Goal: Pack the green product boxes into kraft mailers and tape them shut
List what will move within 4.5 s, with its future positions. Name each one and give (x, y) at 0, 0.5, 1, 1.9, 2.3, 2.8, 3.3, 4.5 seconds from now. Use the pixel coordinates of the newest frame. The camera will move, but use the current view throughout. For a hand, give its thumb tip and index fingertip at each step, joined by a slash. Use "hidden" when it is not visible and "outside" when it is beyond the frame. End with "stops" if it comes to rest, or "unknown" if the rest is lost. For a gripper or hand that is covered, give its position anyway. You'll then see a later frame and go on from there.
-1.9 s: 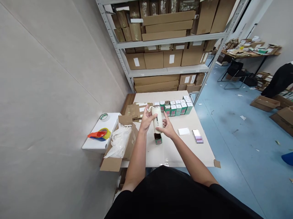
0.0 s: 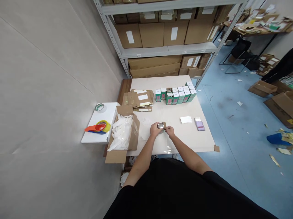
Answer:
green product box: (161, 128) (160, 127) (161, 127) (156, 118) (154, 117) stops
orange and blue tape dispenser: (98, 128) (98, 128) (98, 128) (98, 128) (98, 128) (98, 128) (98, 128) (153, 120)
left hand: (162, 128)/(160, 123) (157, 127)/(156, 124) (160, 129)/(157, 124) (152, 117)/(151, 114) (149, 117)/(146, 115) (135, 118)/(134, 114) (92, 138)/(90, 135) (126, 124)/(120, 120)

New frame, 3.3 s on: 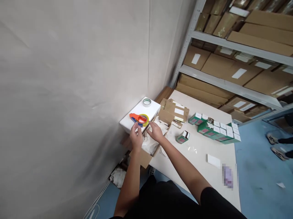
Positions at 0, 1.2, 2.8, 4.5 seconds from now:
orange and blue tape dispenser: (140, 119) (195, 143) (225, 191) (225, 191)
left hand: (139, 126)/(138, 122) (172, 132)/(168, 125) (200, 138)/(197, 130) (167, 109)/(166, 108)
right hand: (147, 129)/(147, 122) (192, 150)/(193, 150) (208, 147)/(209, 140) unknown

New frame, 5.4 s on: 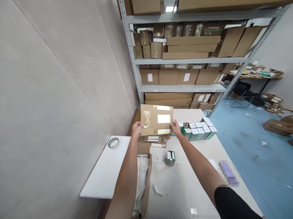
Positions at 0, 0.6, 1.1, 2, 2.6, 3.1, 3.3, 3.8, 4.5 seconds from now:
kraft mailer box: (157, 120) (191, 146) (207, 179) (197, 178) (192, 183) stops
right hand: (171, 123)/(173, 120) (212, 151)/(212, 148) (215, 184)/(211, 176) (210, 173)/(206, 166) (203, 186)/(200, 178) (203, 189)/(200, 179) (202, 189)/(199, 179) (200, 186)/(204, 173) (199, 183)/(203, 175)

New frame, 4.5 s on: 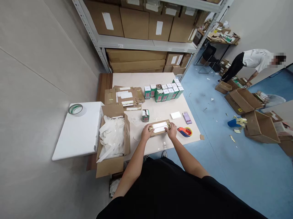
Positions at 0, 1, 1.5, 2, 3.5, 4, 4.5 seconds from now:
orange and blue tape dispenser: (185, 131) (185, 131) (187, 130) (184, 131) (173, 128) (172, 128) (170, 127)
kraft mailer box: (159, 128) (159, 127) (160, 128) (161, 132) (166, 128) (169, 129) (169, 129)
left hand: (153, 130)/(152, 127) (153, 125)/(144, 124) (156, 127)/(149, 126) (156, 132)/(149, 130) (161, 125)/(157, 125) (170, 125)/(169, 126) (165, 122)/(162, 122)
right hand: (166, 128)/(169, 123) (172, 127)/(174, 119) (190, 128)/(190, 124) (185, 135)/(184, 132) (176, 134)/(174, 132) (176, 134)/(174, 131) (174, 132)/(171, 127)

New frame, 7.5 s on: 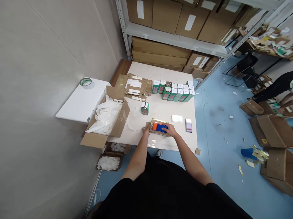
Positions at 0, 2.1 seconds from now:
orange and blue tape dispenser: (160, 128) (182, 133)
left hand: (150, 125)/(148, 125) (153, 131)/(153, 120)
right hand: (162, 128)/(161, 124) (183, 132)/(186, 133)

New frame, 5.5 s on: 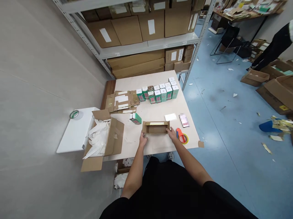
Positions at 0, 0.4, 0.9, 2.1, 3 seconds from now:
kraft mailer box: (156, 128) (156, 127) (156, 127) (139, 142) (123, 158)
left hand: (148, 137)/(144, 130) (150, 126)/(150, 125) (153, 133)/(152, 133) (134, 155)/(135, 154) (124, 169)/(125, 167)
right hand: (167, 128)/(169, 126) (165, 129)/(168, 123) (163, 131)/(161, 128) (138, 134)/(137, 131) (109, 140)/(106, 139)

